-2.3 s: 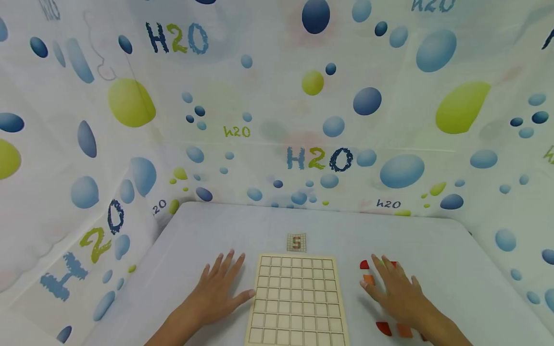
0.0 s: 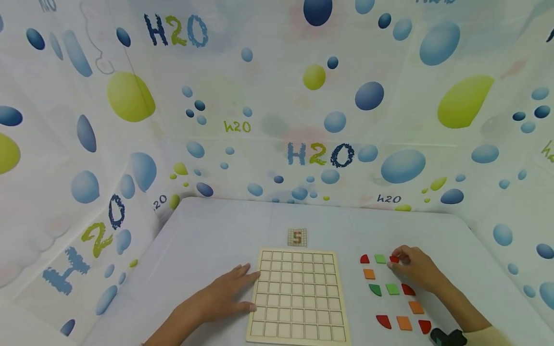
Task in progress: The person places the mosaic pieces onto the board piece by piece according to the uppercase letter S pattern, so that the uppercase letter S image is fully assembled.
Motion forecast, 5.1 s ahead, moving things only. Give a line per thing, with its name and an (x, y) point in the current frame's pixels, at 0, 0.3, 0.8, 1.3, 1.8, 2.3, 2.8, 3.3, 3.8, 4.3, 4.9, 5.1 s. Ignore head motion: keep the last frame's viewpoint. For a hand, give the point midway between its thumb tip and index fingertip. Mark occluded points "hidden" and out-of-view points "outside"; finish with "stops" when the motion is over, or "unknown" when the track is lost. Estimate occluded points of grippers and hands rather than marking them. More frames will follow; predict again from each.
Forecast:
red quarter-circle mosaic piece: (395, 259) (395, 259) (395, 259) (396, 259) (382, 254) (347, 258) (322, 264) (310, 265) stops
right hand: (384, 262) (385, 261) (386, 261) (386, 261) (372, 256) (337, 261) (311, 268) (301, 270) (299, 271) (298, 269) (302, 269) (311, 259)

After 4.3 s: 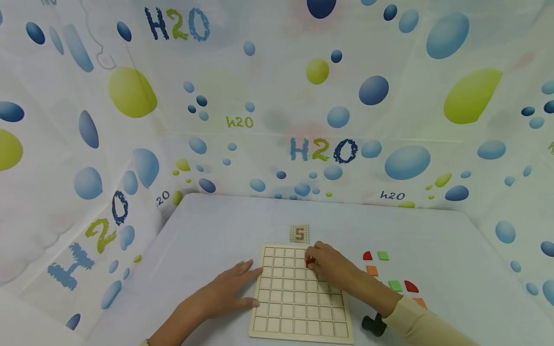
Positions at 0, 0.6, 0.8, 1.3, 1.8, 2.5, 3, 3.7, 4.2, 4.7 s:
light green square mosaic piece: (383, 255) (383, 255) (383, 255) (383, 255) (383, 255) (384, 255) (384, 255) (383, 254) (373, 245) (347, 243)
right hand: (301, 266) (305, 265) (313, 256) (343, 239) (370, 243) (375, 256) (375, 257) (374, 255) (365, 247) (338, 245)

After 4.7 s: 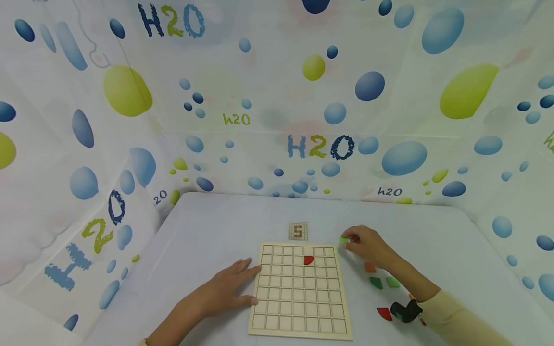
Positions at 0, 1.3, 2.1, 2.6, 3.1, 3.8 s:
light green square mosaic piece: (345, 240) (301, 259) (298, 257) (301, 255) (304, 250) (304, 250)
right hand: (336, 242) (292, 261) (292, 262) (295, 260) (310, 238) (361, 229)

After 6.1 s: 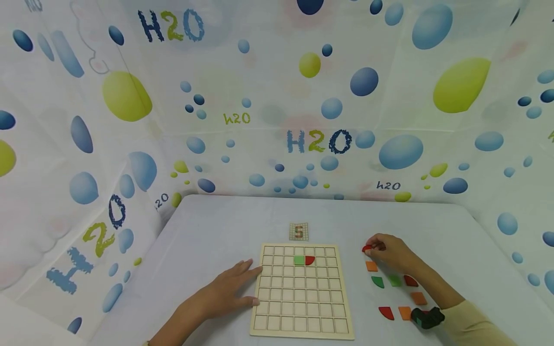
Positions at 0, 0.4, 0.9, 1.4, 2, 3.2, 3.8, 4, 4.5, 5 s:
red quarter-circle mosaic piece: (368, 248) (362, 246) (342, 243) (316, 245) (294, 252) stops
right hand: (360, 251) (354, 249) (334, 245) (307, 248) (285, 255) (285, 260) (286, 259) (287, 260) (301, 245) (348, 238)

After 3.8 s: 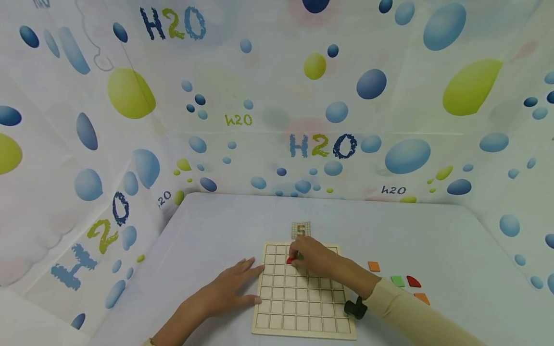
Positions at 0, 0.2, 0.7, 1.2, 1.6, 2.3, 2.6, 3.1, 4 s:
right hand: (284, 263) (285, 263) (300, 249) (349, 243) (366, 256) (365, 264) stops

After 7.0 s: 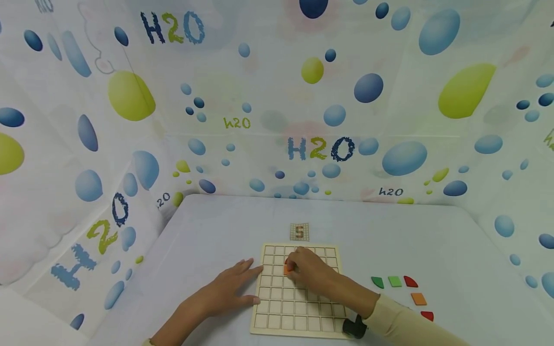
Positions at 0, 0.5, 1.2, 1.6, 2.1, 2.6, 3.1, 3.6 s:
right hand: (282, 274) (282, 275) (289, 269) (331, 259) (389, 261) (400, 275) (399, 280) (399, 280)

